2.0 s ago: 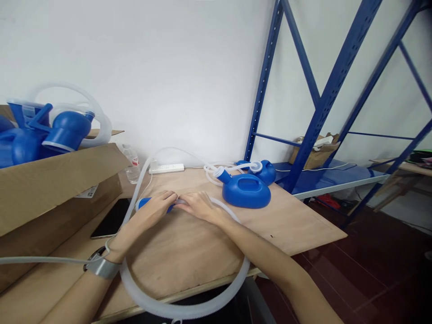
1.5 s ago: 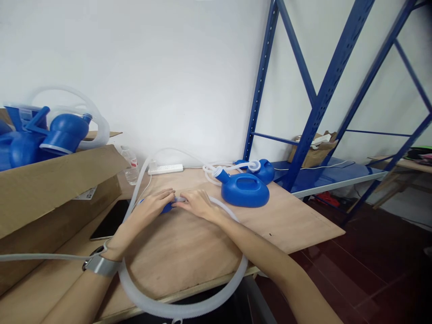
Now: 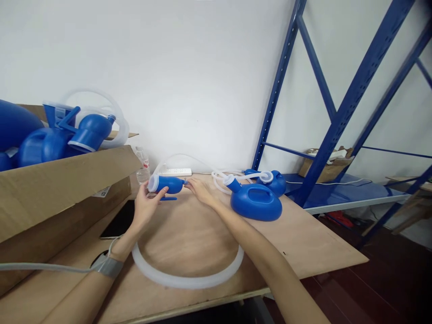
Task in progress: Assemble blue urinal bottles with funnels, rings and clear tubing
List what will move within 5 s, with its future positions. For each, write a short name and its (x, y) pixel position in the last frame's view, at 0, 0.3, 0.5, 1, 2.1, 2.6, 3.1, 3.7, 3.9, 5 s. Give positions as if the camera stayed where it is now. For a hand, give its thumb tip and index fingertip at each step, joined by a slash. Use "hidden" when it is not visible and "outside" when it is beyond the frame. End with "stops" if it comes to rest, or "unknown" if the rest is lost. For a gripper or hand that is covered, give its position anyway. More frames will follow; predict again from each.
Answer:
blue urinal bottle: (255, 202) (255, 202) (255, 202) (254, 201) (225, 232) (228, 227) (238, 209) (236, 203) (232, 204) (208, 182)
blue funnel with handle: (167, 185) (159, 187) (155, 189) (167, 192) (189, 189) (189, 189) (189, 189) (159, 193) (164, 188) (190, 161)
clear corrugated tube: (186, 283) (177, 262) (167, 248) (167, 248) (167, 248) (167, 248) (144, 217) (182, 174) (175, 172) (177, 149)
left hand: (167, 187)/(154, 180) (160, 188)/(146, 181) (161, 190)/(145, 185) (172, 198)/(161, 188) (192, 216)/(201, 209) (186, 204)/(200, 199) (145, 216)/(149, 216) (185, 176)/(183, 169) (182, 175)/(177, 170) (191, 167)/(194, 157)
right hand: (184, 185)/(186, 186) (176, 183)/(176, 180) (178, 191)/(177, 180) (236, 192)/(238, 182) (207, 194)/(207, 188) (233, 232)/(225, 192) (246, 200)/(238, 191) (245, 193)/(245, 194) (242, 192)/(242, 194) (205, 180)/(213, 175)

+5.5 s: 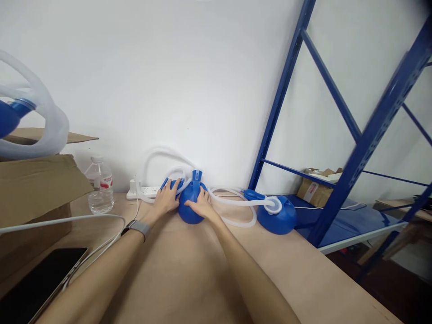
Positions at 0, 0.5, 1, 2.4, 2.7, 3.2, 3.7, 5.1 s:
blue urinal bottle: (193, 202) (196, 199) (194, 198) (200, 216) stops
blue urinal bottle: (277, 214) (277, 214) (277, 212) outside outside (246, 286) (254, 269) (246, 267)
blue funnel with handle: (170, 185) (161, 200) stops
blue funnel with handle: (254, 195) (254, 195) (254, 195) (258, 232) (223, 297) (174, 252) hidden (149, 278)
clear corrugated tube: (142, 176) (134, 152) stops
clear corrugated tube with cap: (233, 222) (233, 222) (233, 222) outside hidden hidden hidden hidden
left hand: (178, 193)/(179, 179) (199, 211)/(207, 195) (190, 218)/(201, 212) (243, 294)/(233, 274) (75, 224)/(80, 207) unknown
right hand: (185, 202)/(200, 186) (198, 207)/(200, 193) (271, 213)/(276, 196) outside/(297, 270) outside/(248, 275) (205, 282)/(201, 240) (213, 247)/(214, 221) (159, 322)/(171, 250)

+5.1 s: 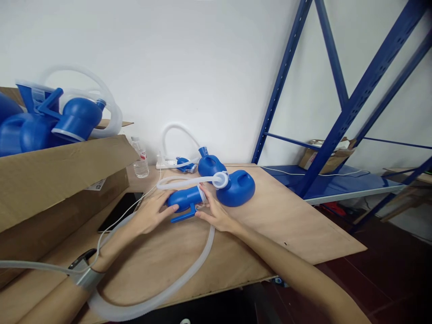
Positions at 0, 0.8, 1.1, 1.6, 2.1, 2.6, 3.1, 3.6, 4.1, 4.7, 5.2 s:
blue funnel with handle: (186, 200) (181, 201) (186, 210) (175, 198) (177, 199) (180, 205) (183, 203) (187, 208) (188, 207) (186, 206) (203, 192)
clear corrugated tube with cap: (128, 313) (128, 313) (128, 313) (128, 313) (128, 313) (128, 313) (128, 313) (138, 298) (162, 316) (206, 315) (160, 276)
white ring with strap: (201, 194) (197, 197) (205, 205) (208, 193) (194, 195) (203, 198) hidden hidden hidden (196, 215) (196, 215)
small round white lid: (203, 193) (200, 196) hidden hidden hidden hidden hidden hidden (181, 186) stops
left hand: (175, 205)/(177, 193) (179, 208)/(174, 193) (184, 218)/(181, 201) (177, 202)/(170, 189) (178, 205)/(171, 192) (175, 211)/(174, 199) (180, 213)/(175, 193) (172, 195)/(170, 204) (172, 194)/(171, 202) (172, 200)/(167, 205) (163, 186)/(159, 189)
right hand: (194, 214)/(196, 187) (214, 191)/(208, 195) (191, 208)/(193, 196) (194, 199)/(199, 181) (191, 196)/(191, 188) (197, 186)/(195, 191) (192, 198)/(188, 189) (187, 218)/(186, 196) (189, 218)/(187, 197) (196, 207)/(185, 208) (199, 198)/(200, 185)

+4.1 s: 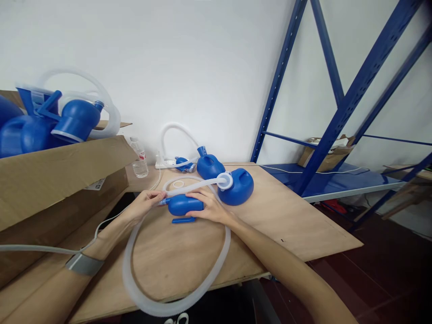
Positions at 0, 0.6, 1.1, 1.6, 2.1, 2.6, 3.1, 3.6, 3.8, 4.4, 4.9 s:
blue urinal bottle: (236, 186) (236, 186) (236, 186) (236, 186) (236, 186) (236, 186) (236, 186) (236, 186) (236, 186) (249, 181) (251, 196)
blue funnel with handle: (185, 205) (183, 204) (200, 190) (191, 201) (188, 199) (191, 195) (199, 195) (201, 184) (203, 182) (205, 178) (205, 178)
clear corrugated tube with cap: (159, 309) (202, 308) (158, 272) (169, 275) (134, 318) (128, 311) (169, 269) (185, 249) (179, 225) (181, 226) (160, 212)
left hand: (170, 193)/(169, 200) (170, 199)/(166, 204) (161, 185)/(158, 188) (170, 199)/(171, 197) (176, 202)/(166, 214) (173, 201)/(167, 204) (168, 193)/(165, 178) (181, 259)/(187, 243) (165, 219)/(169, 220) (171, 198)/(169, 201) (226, 191)/(223, 177)
right hand: (186, 216)/(184, 195) (194, 205)/(183, 207) (197, 196)/(198, 183) (192, 207)/(191, 190) (196, 200)/(187, 200) (197, 203)/(191, 189) (201, 201)/(200, 181) (201, 193)/(205, 174) (207, 207)/(203, 188) (232, 188)/(235, 167) (220, 172)/(221, 174)

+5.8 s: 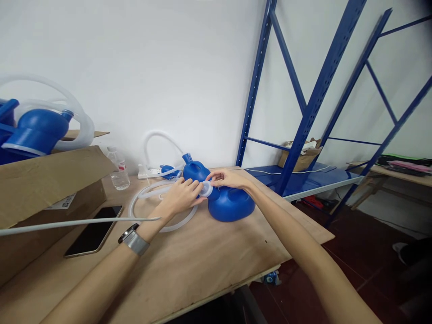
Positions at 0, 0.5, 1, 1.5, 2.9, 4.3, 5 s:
blue urinal bottle: (231, 202) (230, 202) (228, 201) (228, 202) (229, 202) (237, 197) (237, 189)
clear corrugated tube with cap: (136, 220) (137, 220) (135, 220) (136, 210) (135, 216) (146, 217) (146, 224)
left hand: (205, 196)/(199, 187) (204, 196)/(199, 187) (201, 196)/(203, 185) (203, 196)/(199, 187) (206, 188)/(205, 190) (176, 232)/(171, 237) (171, 237)/(170, 240)
right hand: (209, 184)/(206, 182) (207, 187)/(209, 182) (208, 189)/(201, 173) (204, 205)/(206, 191) (204, 204)/(205, 191) (214, 196)/(211, 182) (176, 214)/(175, 205)

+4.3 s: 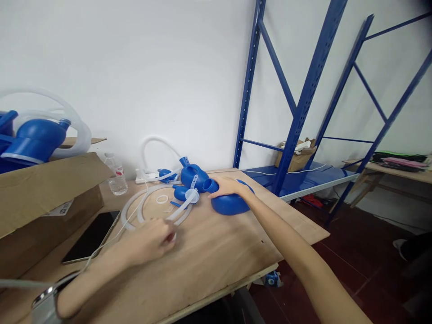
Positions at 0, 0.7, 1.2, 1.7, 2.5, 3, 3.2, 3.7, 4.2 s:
blue funnel with handle: (183, 193) (183, 193) (183, 193) (182, 189) (180, 195) (178, 222) (174, 223) (172, 226) (178, 215)
clear corrugated tube with cap: (142, 221) (141, 228) (149, 228) (153, 229) (126, 227) stops
white ring with strap: hidden hidden (166, 205) (166, 205) (139, 193) (172, 200) (169, 200) (169, 205) (178, 195)
left hand: (172, 235)/(167, 241) (168, 241)/(166, 244) (157, 234)/(160, 234) (151, 217)/(149, 224) (137, 191)/(140, 193) (171, 207)/(174, 198) (167, 215)/(168, 194) (163, 217)/(165, 202) (173, 217)/(166, 195)
right hand: (210, 198)/(207, 184) (173, 218)/(172, 208) (196, 199)/(193, 195) (189, 200)/(191, 189) (173, 184)/(172, 171) (170, 203)/(166, 192) (174, 196)/(169, 197) (174, 196)/(172, 200) (183, 191)/(182, 194)

